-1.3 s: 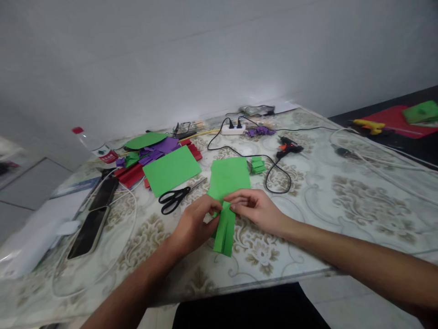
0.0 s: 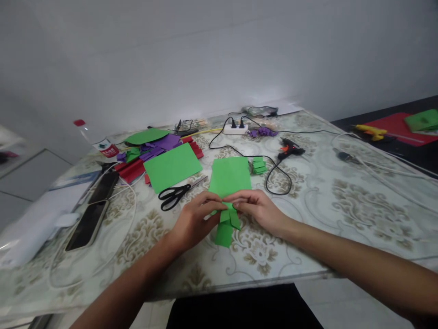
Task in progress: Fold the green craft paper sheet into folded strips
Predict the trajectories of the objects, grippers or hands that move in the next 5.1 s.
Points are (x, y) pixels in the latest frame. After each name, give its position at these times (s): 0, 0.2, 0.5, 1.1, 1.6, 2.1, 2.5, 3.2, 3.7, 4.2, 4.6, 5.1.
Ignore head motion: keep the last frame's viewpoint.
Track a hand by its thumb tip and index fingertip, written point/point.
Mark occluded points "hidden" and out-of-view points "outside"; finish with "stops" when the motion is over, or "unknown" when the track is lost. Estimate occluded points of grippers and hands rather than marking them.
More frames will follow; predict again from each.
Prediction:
folded green paper strip: (227, 222) (226, 222) (225, 223) (223, 226) (225, 225) (214, 220) (214, 205) (212, 199) (210, 201) (208, 201) (208, 201) (211, 205)
left hand: (221, 212)/(228, 208) (220, 212)/(227, 208) (219, 212)/(226, 208) (216, 208)/(219, 206) (218, 209)/(225, 208) (220, 214)/(224, 204) (216, 220)/(215, 190) (216, 203)/(202, 181) (216, 204)/(211, 192) (219, 207)/(217, 209) (218, 207)/(221, 201) (219, 208)/(224, 205)
right hand: (231, 205)/(222, 202) (231, 206)/(221, 202) (230, 206)/(222, 201) (228, 207)/(224, 200) (227, 206)/(225, 201) (227, 209)/(222, 199) (227, 205)/(228, 196) (226, 205)/(232, 209) (223, 211)/(227, 217) (224, 210)/(223, 220) (224, 209)/(224, 222) (223, 211)/(226, 224)

